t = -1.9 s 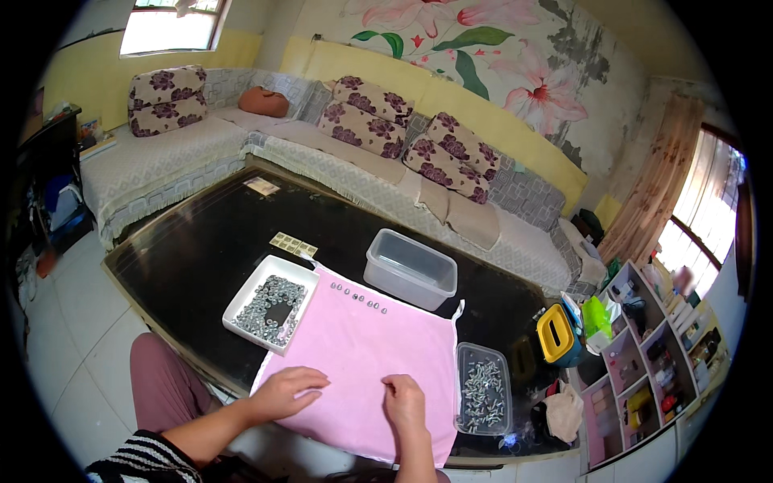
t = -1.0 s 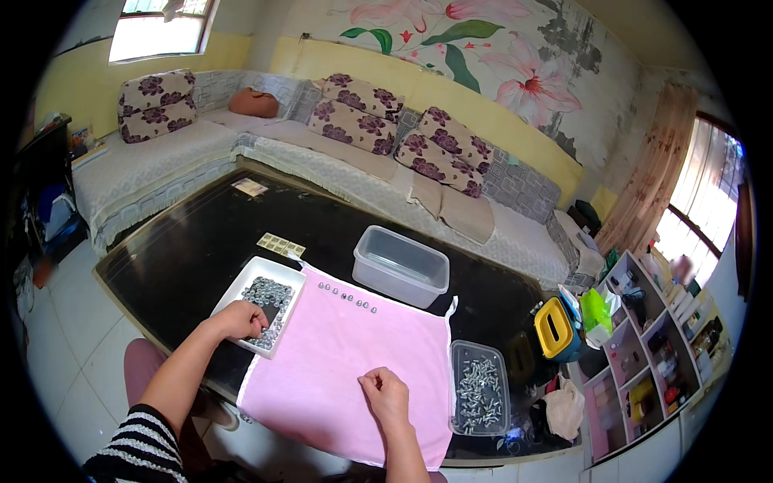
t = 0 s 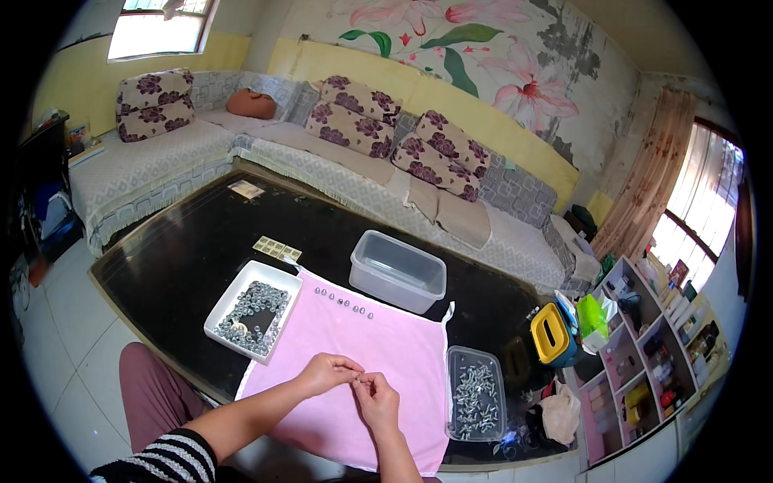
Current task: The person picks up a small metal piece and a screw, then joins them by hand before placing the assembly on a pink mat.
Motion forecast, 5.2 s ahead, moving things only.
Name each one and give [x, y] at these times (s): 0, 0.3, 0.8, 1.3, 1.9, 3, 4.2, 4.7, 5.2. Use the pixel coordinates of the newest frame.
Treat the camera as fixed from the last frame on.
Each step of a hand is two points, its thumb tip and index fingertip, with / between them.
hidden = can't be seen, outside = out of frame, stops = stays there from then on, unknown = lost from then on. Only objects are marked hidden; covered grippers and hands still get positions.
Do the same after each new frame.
right hand: [356, 382]/[362, 382] [360, 379]/[364, 380] [364, 377]/[365, 379] [374, 373]/[375, 375] [368, 377]/[369, 375] stops

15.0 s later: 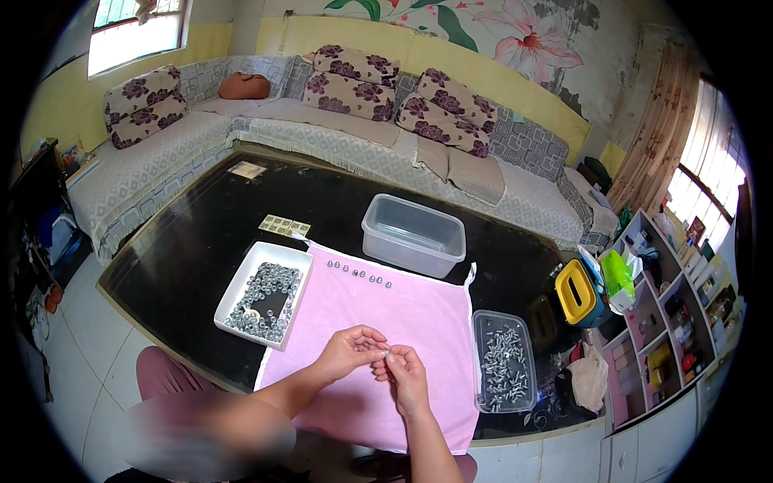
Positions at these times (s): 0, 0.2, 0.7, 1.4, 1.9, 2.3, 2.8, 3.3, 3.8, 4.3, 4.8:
left hand: [381, 352]/[383, 341] [382, 353]/[383, 341] [383, 358]/[386, 352] [386, 355]/[387, 349] [385, 359]/[387, 352] [385, 358]/[387, 351] [385, 358]/[388, 352] [386, 358]/[389, 352] [385, 358]/[388, 353] [385, 362]/[388, 357] [383, 366]/[385, 361]

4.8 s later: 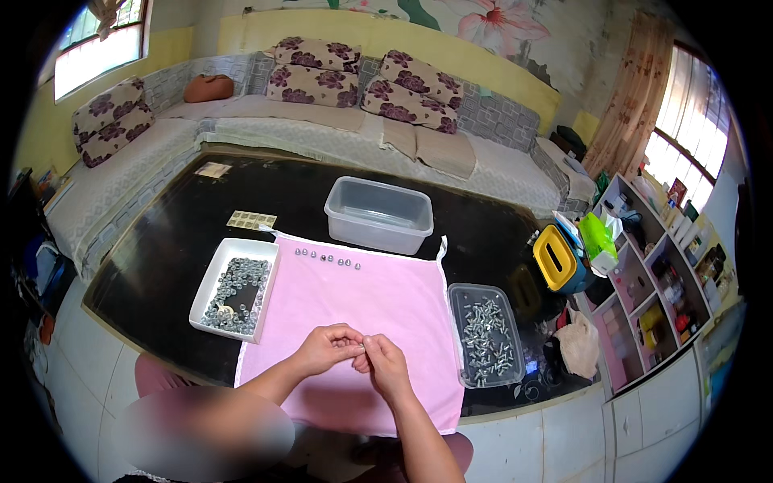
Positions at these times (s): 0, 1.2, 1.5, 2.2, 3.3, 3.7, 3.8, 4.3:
small silver screw: [364, 345] [368, 279] [369, 275] [370, 268] stops
small silver nut: [364, 345] [368, 279] [369, 276] [371, 269] stops
small silver screw: hidden hidden hidden [467, 348] [373, 349] [365, 344] [364, 349] [359, 344]
small silver nut: hidden hidden hidden hidden hidden [336, 331] [354, 339] [356, 343]
left hand: [359, 349]/[360, 344] [368, 285]/[367, 279] [371, 269]/[369, 266] [289, 272]/[288, 258] [241, 299]/[239, 295] [329, 333]/[332, 327] [346, 340]/[349, 335] [351, 347]/[352, 338]
right hand: [371, 335]/[360, 351] [463, 346]/[463, 339] [472, 344]/[475, 333] [471, 350]/[471, 346] [373, 351]/[380, 351] [368, 345]/[371, 342] [369, 344]/[373, 341] [361, 344]/[363, 346]

